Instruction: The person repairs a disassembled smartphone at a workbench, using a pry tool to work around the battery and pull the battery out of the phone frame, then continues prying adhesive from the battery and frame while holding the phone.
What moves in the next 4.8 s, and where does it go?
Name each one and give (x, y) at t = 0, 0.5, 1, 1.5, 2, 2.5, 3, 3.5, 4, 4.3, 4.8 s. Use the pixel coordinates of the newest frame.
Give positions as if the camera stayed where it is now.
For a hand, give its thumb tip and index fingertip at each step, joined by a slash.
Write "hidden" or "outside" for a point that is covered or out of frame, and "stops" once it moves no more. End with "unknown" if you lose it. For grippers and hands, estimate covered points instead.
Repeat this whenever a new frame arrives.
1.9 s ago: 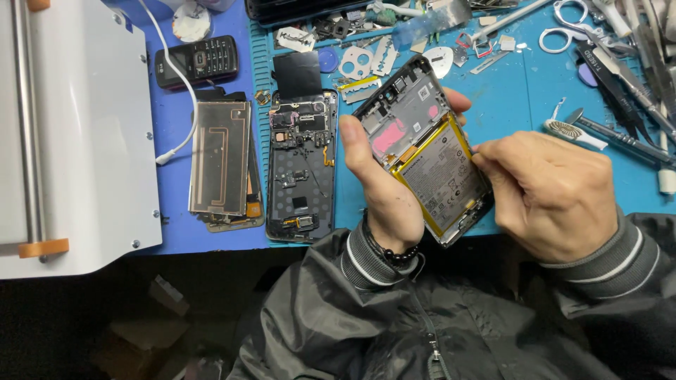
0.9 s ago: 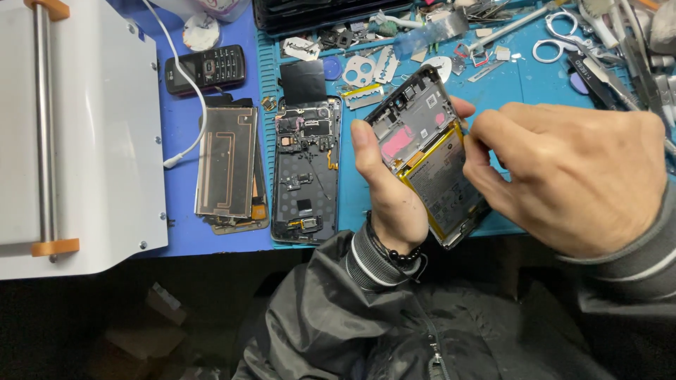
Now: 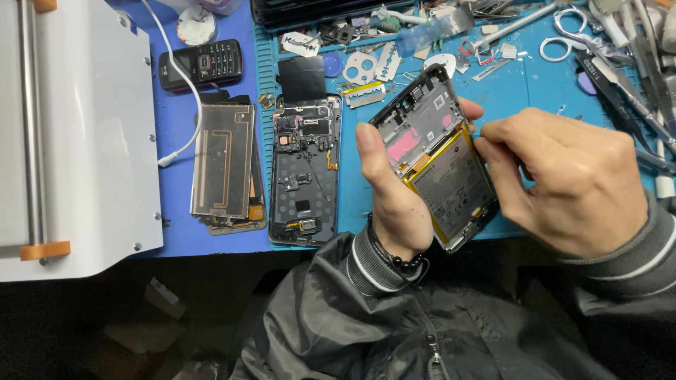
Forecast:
phone frame with yellow-edged battery: (434, 158) (435, 158) (431, 159) (431, 160) (430, 157) (432, 158) (442, 173) (439, 181) (442, 183) (440, 187) (443, 181)
thin translucent blue plastic pry strip: (476, 132) (474, 134) (469, 127) (478, 150) (483, 170) (487, 180) (485, 161) hidden hidden hidden hidden
right hand: (493, 145)/(488, 142) (487, 144)/(483, 143) (486, 143)/(481, 142) (494, 160)/(488, 155) (500, 186)/(492, 179) (502, 192)/(495, 191) (498, 180)/(487, 170) (486, 149)/(481, 147) (492, 157)/(493, 151) (493, 169)/(497, 165) (504, 194)/(502, 186)

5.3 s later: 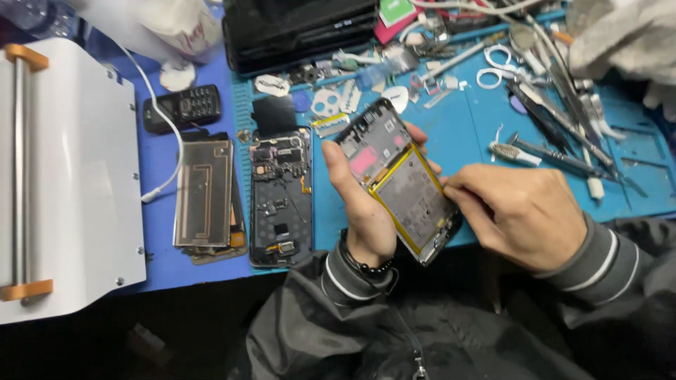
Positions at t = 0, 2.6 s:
phone frame with yellow-edged battery: (399, 180) (413, 162)
thin translucent blue plastic pry strip: (444, 182) (496, 143)
left hand: (321, 151)/(415, 136) (339, 133)/(428, 118)
right hand: (460, 193)/(453, 189) outside

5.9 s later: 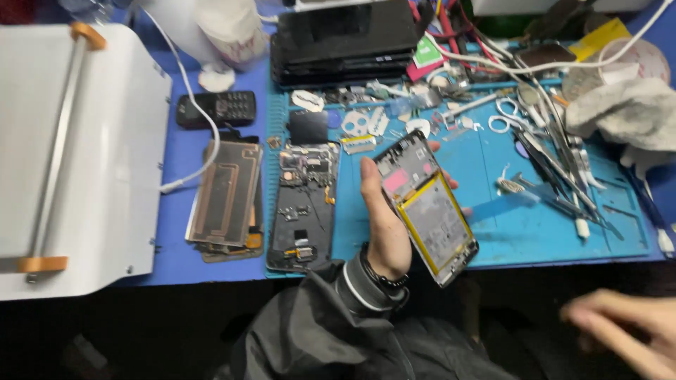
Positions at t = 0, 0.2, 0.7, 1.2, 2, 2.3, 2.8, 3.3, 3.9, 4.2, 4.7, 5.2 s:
phone frame with yellow-edged battery: (423, 206) (406, 195) (409, 184) (412, 182) (408, 180) (410, 182) (414, 183) (417, 189) (428, 205) (430, 208) (432, 207) (435, 205)
thin translucent blue plastic pry strip: (499, 206) (481, 191) (460, 200) (455, 202) (449, 200) (446, 196) (446, 190) (450, 198) (456, 187) (454, 178) stops
left hand: (359, 164)/(439, 143) (339, 172)/(419, 139) (344, 174)/(419, 144) (340, 172)/(423, 146) (336, 171)/(421, 145) (340, 171)/(423, 147) (349, 169)/(434, 150) (351, 169)/(437, 153) (356, 176)/(447, 161) (359, 176)/(453, 163) (362, 173)/(454, 164) (364, 178)/(456, 165)
right hand: (579, 296)/(564, 283) (526, 223)/(521, 181) (469, 206)/(465, 198) (465, 209)/(464, 204) (458, 209)/(456, 204) (456, 205)/(455, 200) (458, 197)/(457, 194) (463, 200)/(467, 200) (468, 204)/(463, 197) (465, 194)/(463, 185) stops

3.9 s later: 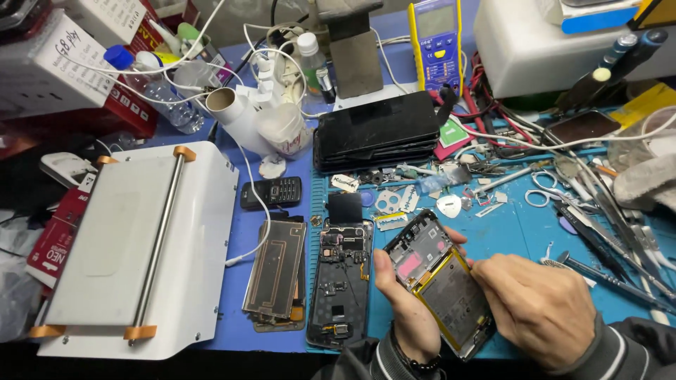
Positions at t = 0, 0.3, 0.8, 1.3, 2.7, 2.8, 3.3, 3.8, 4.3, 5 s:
thin translucent blue plastic pry strip: (471, 264) (467, 256) (471, 256) (468, 255) (486, 293) (484, 288) (481, 280) (479, 271) (476, 263) (465, 256)
left hand: (372, 256)/(457, 241) (375, 256)/(462, 243) (378, 252)/(463, 244) (378, 258)/(463, 246) (373, 260)/(460, 244) (372, 258)/(462, 243) (375, 256)/(463, 243) (374, 250)/(456, 240) (374, 243)/(450, 219) (381, 236)/(432, 207)
right hand: (484, 281)/(478, 274) (480, 272)/(475, 264) (481, 269)/(478, 260) (478, 268)/(471, 261) (500, 308)/(499, 305) (496, 299)/(496, 300) (482, 274)/(483, 278) (477, 265)/(477, 266) (486, 270)/(492, 273) (466, 261)/(475, 270)

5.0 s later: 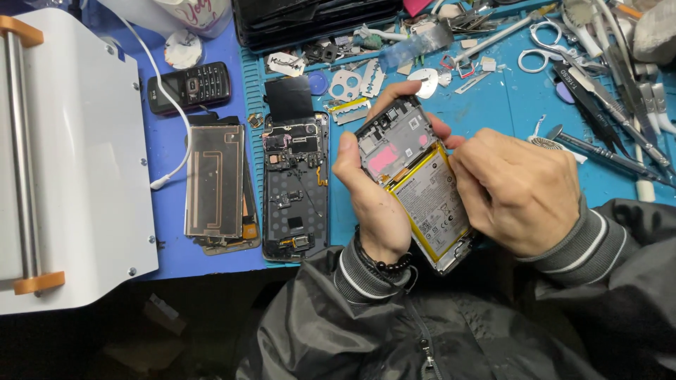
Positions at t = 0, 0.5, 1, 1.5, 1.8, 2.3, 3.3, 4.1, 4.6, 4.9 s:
phone frame with yellow-edged battery: (417, 184) (422, 185) (425, 189) (424, 191) (424, 191) (425, 191) (425, 191) (435, 207) (431, 206) (428, 199)
thin translucent blue plastic pry strip: (455, 150) (446, 145) (443, 145) (444, 145) (446, 148) (445, 146) (452, 157) (466, 177) (477, 193) (481, 193)
left hand: (343, 134)/(413, 84) (345, 134)/(417, 83) (348, 138)/(417, 87) (346, 138)/(418, 87) (345, 138)/(415, 86) (349, 136)/(419, 87) (350, 135)/(418, 88) (356, 141)/(429, 92) (353, 139)/(422, 89) (348, 132)/(417, 81)
right hand: (456, 156)/(467, 166) (461, 162)/(461, 160) (454, 150)/(457, 150) (462, 155)/(461, 153) (461, 161)/(455, 156) (459, 156)/(459, 159) (466, 171)/(467, 171) (477, 195)/(470, 179) (488, 218)/(489, 215) (492, 221)/(492, 216)

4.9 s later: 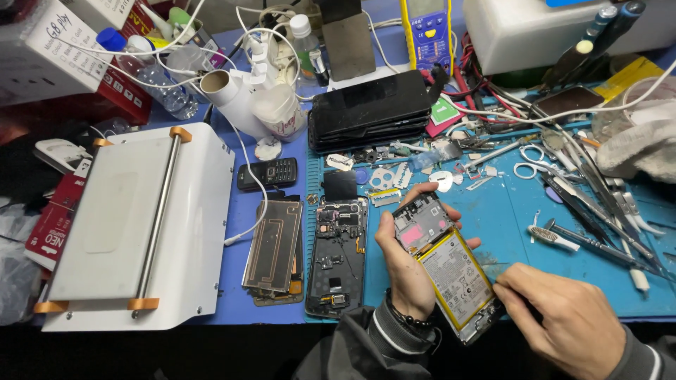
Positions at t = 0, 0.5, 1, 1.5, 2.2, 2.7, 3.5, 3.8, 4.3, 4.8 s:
phone frame with yellow-edged battery: (447, 267) (440, 258) (445, 268) (442, 276) (448, 279) (439, 258) stops
thin translucent blue plastic pry strip: (493, 270) (483, 263) (470, 248) (462, 241) (466, 247) (474, 261) (473, 259) (473, 258) (466, 250) (457, 236)
right hand: (505, 296)/(505, 291) (488, 278)/(492, 280) (480, 263)/(478, 258) (472, 256)/(469, 257) (474, 262)/(477, 265) (485, 271)/(492, 279) (487, 273)/(494, 276) (483, 270)/(489, 275) (474, 258)/(470, 255) (466, 244)/(467, 248)

